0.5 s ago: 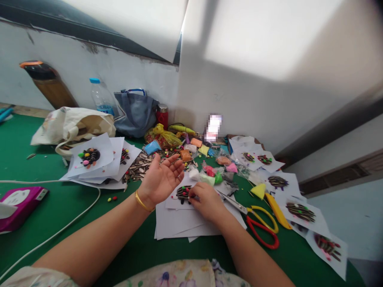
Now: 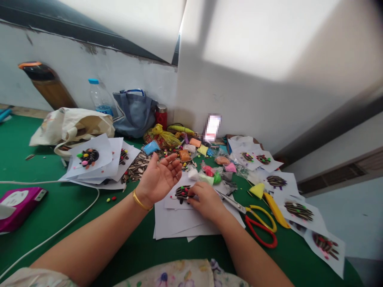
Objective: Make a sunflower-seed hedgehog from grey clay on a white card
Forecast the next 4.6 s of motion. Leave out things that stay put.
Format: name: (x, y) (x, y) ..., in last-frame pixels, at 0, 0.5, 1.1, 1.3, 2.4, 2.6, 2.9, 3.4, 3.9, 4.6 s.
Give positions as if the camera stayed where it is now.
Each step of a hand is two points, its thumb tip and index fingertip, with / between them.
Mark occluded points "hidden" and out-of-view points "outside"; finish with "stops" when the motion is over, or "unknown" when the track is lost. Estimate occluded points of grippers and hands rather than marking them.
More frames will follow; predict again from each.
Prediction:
white card with seed hedgehog: (181, 195) (181, 195) (185, 195) (186, 198) (182, 204) stops
pink clay sculpting tool: hidden hidden (217, 193) (217, 192) (222, 206) (220, 211) (205, 212) (199, 231) (198, 227) (194, 230)
left hand: (157, 153)/(174, 155) (175, 163)/(176, 161) (174, 181)/(176, 182) (172, 185)/(173, 185) (174, 210)/(163, 218) (169, 203)/(160, 214) (169, 208)/(169, 199) (169, 215)/(170, 204) stops
right hand: (189, 198)/(189, 196) (191, 195)/(194, 193) (224, 199)/(220, 197) (222, 196)/(220, 195) (232, 208)/(229, 209) (213, 211)/(210, 210) (209, 213)/(202, 208) (192, 227)/(189, 224) (195, 223)/(191, 224) (192, 225)/(187, 226)

